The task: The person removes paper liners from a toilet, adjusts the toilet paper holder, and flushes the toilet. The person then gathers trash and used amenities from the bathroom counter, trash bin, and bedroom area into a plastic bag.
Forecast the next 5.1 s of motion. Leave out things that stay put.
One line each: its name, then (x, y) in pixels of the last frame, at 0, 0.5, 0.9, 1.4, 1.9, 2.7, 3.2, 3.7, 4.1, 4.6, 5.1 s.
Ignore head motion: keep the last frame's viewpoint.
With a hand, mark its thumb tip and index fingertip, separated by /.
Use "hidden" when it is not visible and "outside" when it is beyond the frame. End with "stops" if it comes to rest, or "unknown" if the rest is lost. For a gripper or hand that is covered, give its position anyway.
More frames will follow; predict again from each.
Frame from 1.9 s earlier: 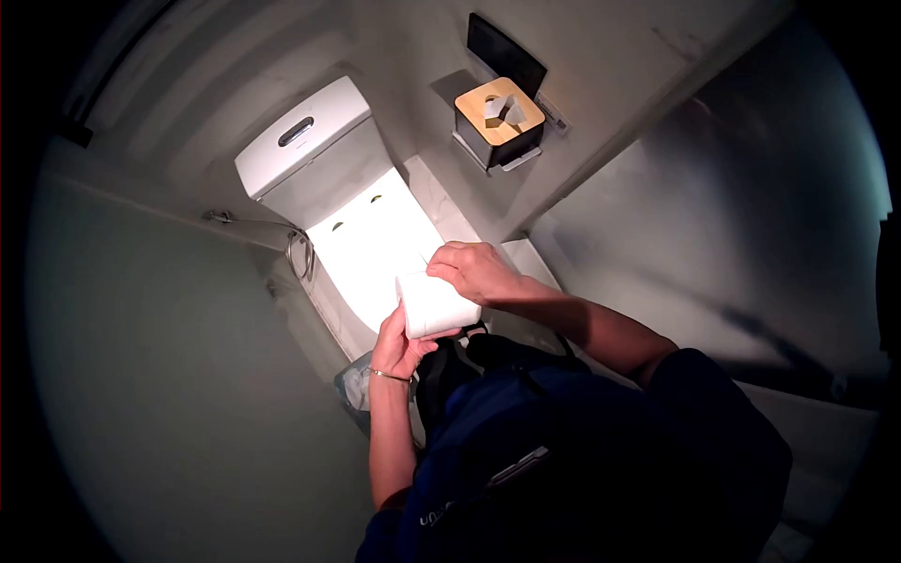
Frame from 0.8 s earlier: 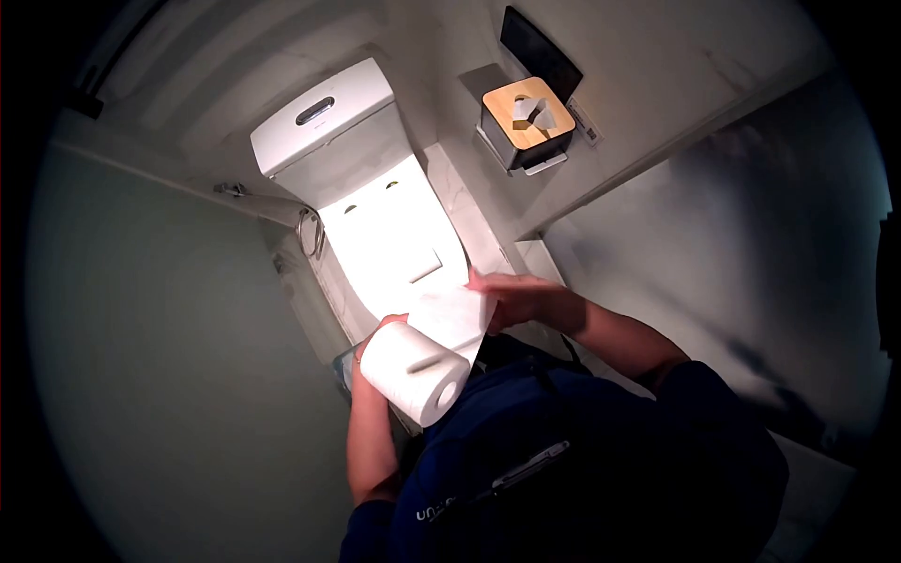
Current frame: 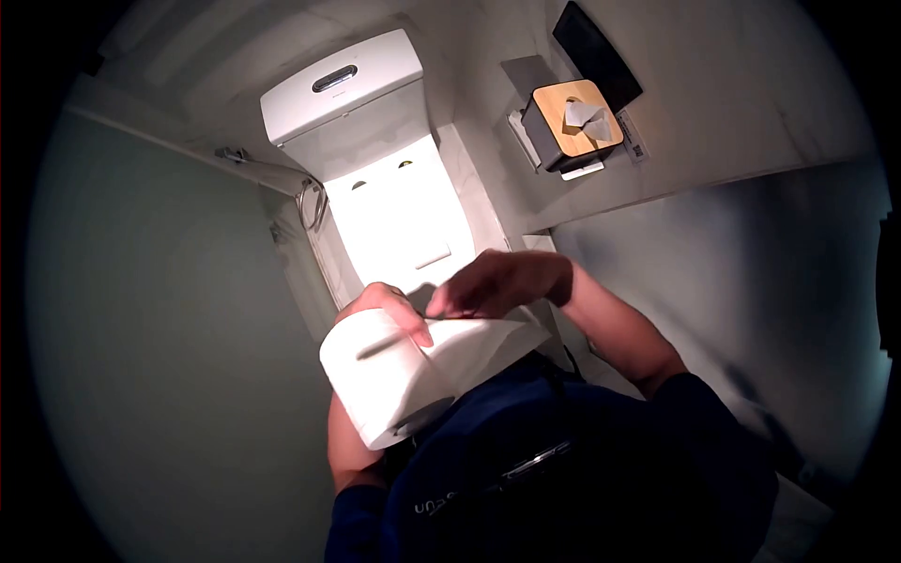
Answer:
large white toilet paper roll: (383, 377) (410, 308) (432, 267) (455, 212) (459, 107) (490, 106) (497, 89) (510, 136) (510, 147) (507, 155) (507, 155)
left hand: (387, 339)/(409, 327) (410, 265)/(430, 222) (427, 245)/(449, 228) (445, 204)/(449, 197) (474, 108)/(448, 89) (502, 99)/(491, 98) (508, 88)/(493, 85) (509, 118)/(514, 134) (500, 126)/(509, 137) (488, 140)/(495, 150) (440, 259)/(429, 232)
right hand: (471, 319)/(433, 313) (446, 278)/(464, 266) (445, 264)/(441, 230) (464, 209)/(462, 204) (503, 176)/(521, 172) (498, 179)/(491, 190) (498, 182)/(491, 192) (510, 183)/(505, 186) (522, 200)/(522, 197) (517, 216)/(517, 215) (533, 249)/(532, 244)

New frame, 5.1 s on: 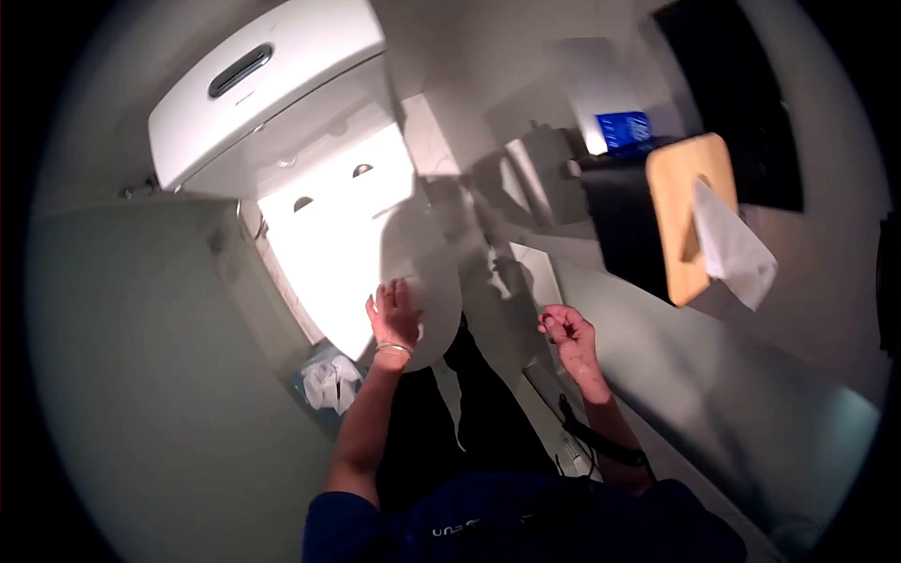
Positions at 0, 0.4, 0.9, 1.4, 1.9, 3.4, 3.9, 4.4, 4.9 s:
small white toilet paper roll: hidden (428, 287) (469, 442) (650, 430) (605, 421) hidden hidden hidden hidden
black tissue box with wooden lid: (659, 218) (659, 218) (659, 218) (665, 196) (690, 226) (424, 496) (440, 540) (421, 530) (443, 485)
left hand: (420, 313)/(402, 280) (453, 322)/(437, 287) (491, 427)/(467, 412) (702, 426)/(739, 325) (659, 412)/(643, 388) (445, 540)/(398, 529) (442, 560)/(431, 542) (441, 554)/(430, 542) (456, 504)/(442, 481)
right hand: (548, 320)/(545, 310) (682, 380)/(684, 368) (804, 281)/(804, 247) (716, 298)/(713, 249) (714, 333)/(724, 262) (438, 529)/(431, 518) (443, 561)/(432, 555) (438, 556)/(422, 550) (401, 483)/(399, 476)

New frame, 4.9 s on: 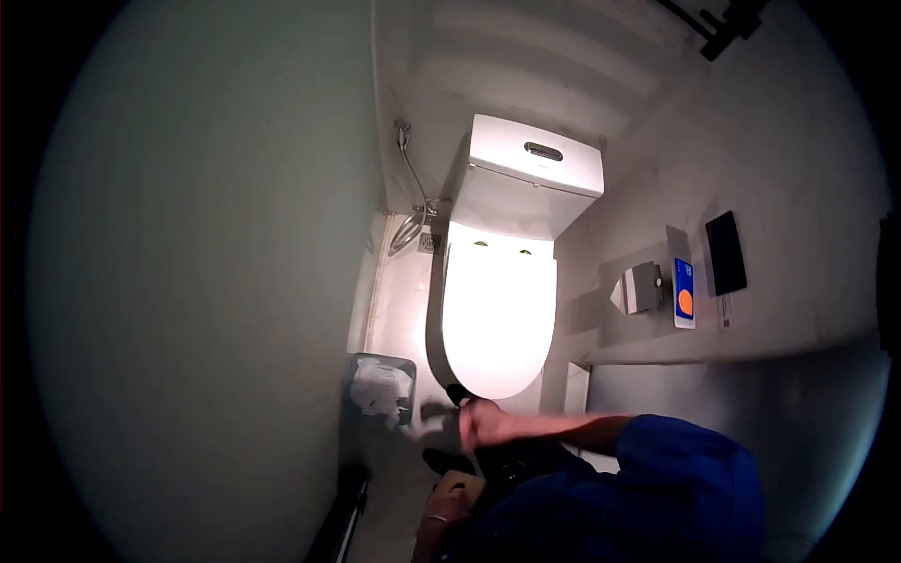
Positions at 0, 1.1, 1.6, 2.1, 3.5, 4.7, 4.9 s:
small white toilet paper roll: hidden (496, 537) (507, 537) (523, 556) outside outside outside
black tissue box with wooden lid: (460, 494) (456, 513) (467, 527) (475, 548) outside outside outside
blue-gray trash bin: (380, 390) (380, 390) (386, 383) (400, 383) outside outside outside
left hand: (474, 508)/(464, 488) (471, 518)/(470, 518) (481, 534)/(475, 531) (491, 556)/(487, 551) outside outside outside
right hand: (469, 442)/(469, 437) (410, 267)/(403, 259) (394, 362)/(393, 355) (426, 352)/(431, 350) outside outside outside

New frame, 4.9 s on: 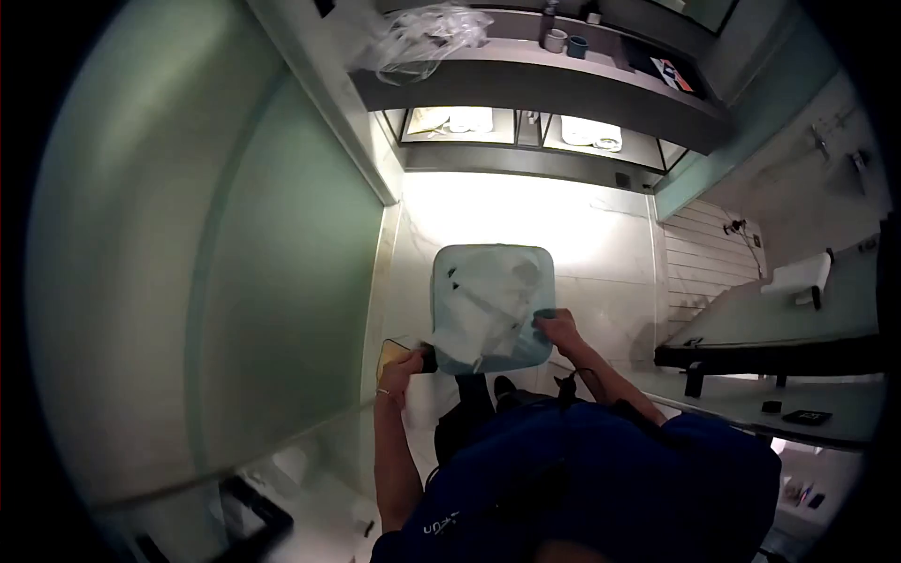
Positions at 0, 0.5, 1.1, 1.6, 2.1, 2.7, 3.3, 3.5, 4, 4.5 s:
small white toilet paper roll: (418, 404) (387, 278) (399, 203) (418, 175) (415, 158) (419, 180) (428, 204) (424, 206) (423, 203) (426, 192)
blue-gray trash bin: (493, 308) (450, 222) (427, 155) (427, 129) (420, 113) (409, 122) (408, 151) (404, 156) (412, 158) (418, 151)
clear plastic bag with used toiletries: (422, 41) (422, 41) (422, 41) (422, 41) (422, 41) (422, 41) (422, 41) (427, 39) (420, 37) (428, 11)
left hand: (418, 355)/(422, 352) (384, 235)/(400, 245) (413, 174)/(418, 186) (410, 147)/(415, 158) (398, 143)/(409, 147) (401, 158)/(409, 169) (415, 183)/(419, 195) (417, 183)/(420, 196) (424, 187)/(426, 200) (424, 169)/(426, 181)
right hand: (533, 320)/(537, 328) (493, 231)/(501, 232) (458, 137)/(458, 138) (446, 117)/(446, 119) (444, 112)/(449, 114) (426, 114)/(429, 114) (491, 27)/(495, 38) (476, 15)/(473, 18) (403, 32)/(401, 32) (435, 4)/(435, 1)

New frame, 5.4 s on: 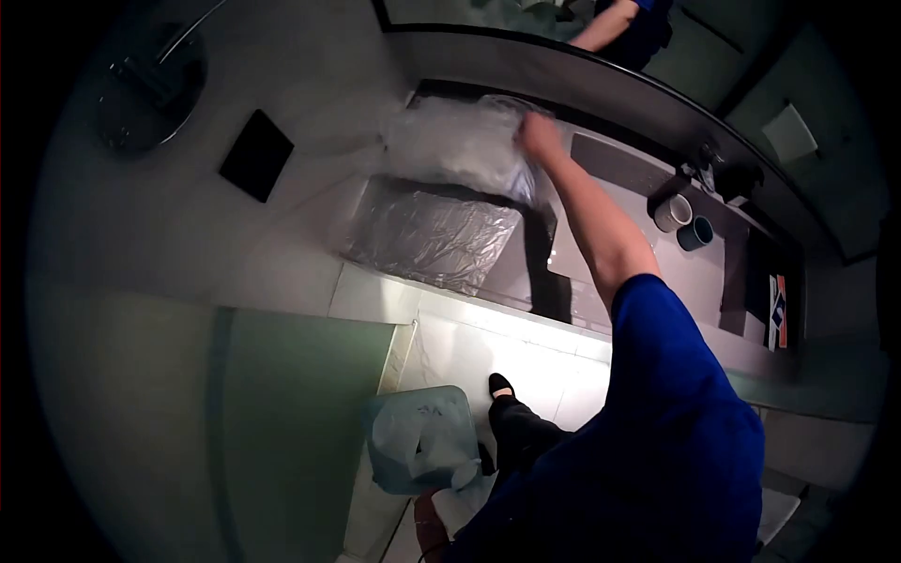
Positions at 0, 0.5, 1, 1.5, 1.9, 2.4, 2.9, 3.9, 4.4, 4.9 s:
small white toilet paper roll: (455, 510) (452, 505) (459, 503) (455, 502) (450, 499) (446, 492) (451, 490) (455, 455) (465, 445) (470, 443)
blue-gray trash bin: (421, 439) (423, 432) (427, 429) (428, 430) (427, 423) (430, 415) (431, 415) (453, 370) (459, 359) (458, 358)
clear plastic bag with used toiletries: (458, 169) (456, 163) (467, 169) (498, 119) (492, 122) (498, 143) (516, 148) (493, 164) (492, 225) (516, 292)
left hand: (438, 481)/(440, 480) (439, 479)/(442, 478) (448, 482)/(450, 481) (445, 471)/(446, 471) (440, 462)/(442, 462) (439, 459)/(440, 459) (440, 457)/(440, 459) (449, 425)/(448, 426) (455, 414)/(455, 415) (455, 413)/(458, 415)
right hand: (519, 130)/(525, 127) (487, 188)/(472, 171) (420, 260)/(412, 255) (535, 137)/(536, 134) (544, 102)/(540, 101) (448, 243)/(432, 220) (481, 96)/(508, 89) (486, 172)/(502, 145) (493, 234)/(489, 211) (542, 292)/(507, 294)

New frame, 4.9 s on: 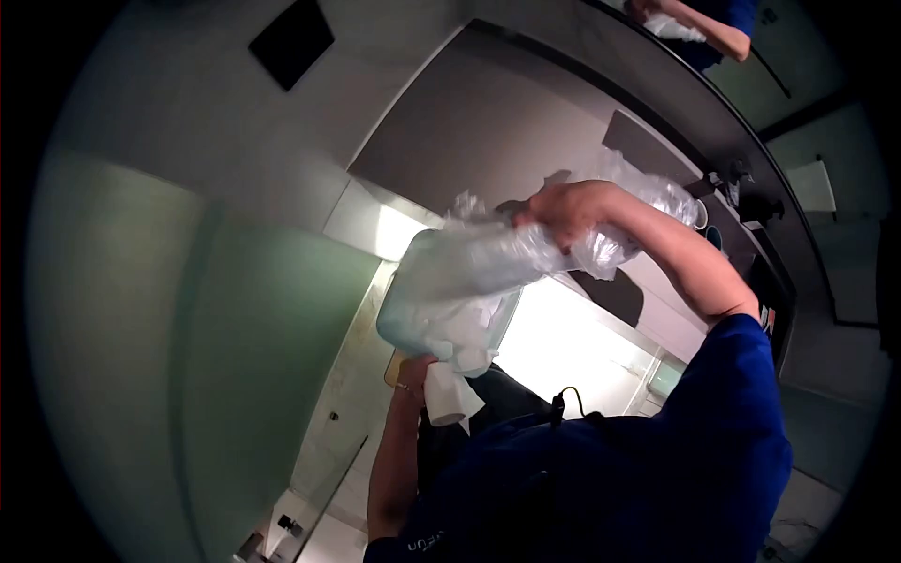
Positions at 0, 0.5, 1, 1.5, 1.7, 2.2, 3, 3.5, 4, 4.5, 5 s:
small white toilet paper roll: (443, 394) (442, 405) (435, 426) (435, 440) (434, 444) (459, 415) (431, 501) (451, 533) (454, 554) outside outside
black tissue box with wooden lid: (401, 369) (400, 380) (395, 408) (394, 421) (394, 425) (419, 387) (396, 502) (431, 545) outside outside outside
blue-gray trash bin: (448, 303) (445, 311) (433, 338) (429, 352) (431, 361) (472, 325) (392, 445) (382, 512) (391, 559) outside outside
clear plastic bag with used toiletries: (528, 246) (449, 311) (439, 330) (438, 349) (438, 352) (474, 321) (394, 443) (379, 508) (385, 557) outside outside
left hand: (434, 360)/(436, 363) (437, 387)/(432, 380) (433, 393)/(428, 384) (429, 374)/(424, 364) (430, 413)/(428, 401) (461, 387)/(459, 379) (426, 495)/(418, 486) (439, 531)/(434, 527) (438, 555)/(435, 551) outside outside
right hand: (564, 249)/(527, 244) (455, 316)/(436, 309) (507, 59)/(520, 37) (493, 40)/(496, 30) (494, 68)/(497, 59) (521, 283)/(520, 266) (382, 450)/(382, 444) (348, 494)/(352, 487) (353, 560)/(355, 559) outside outside

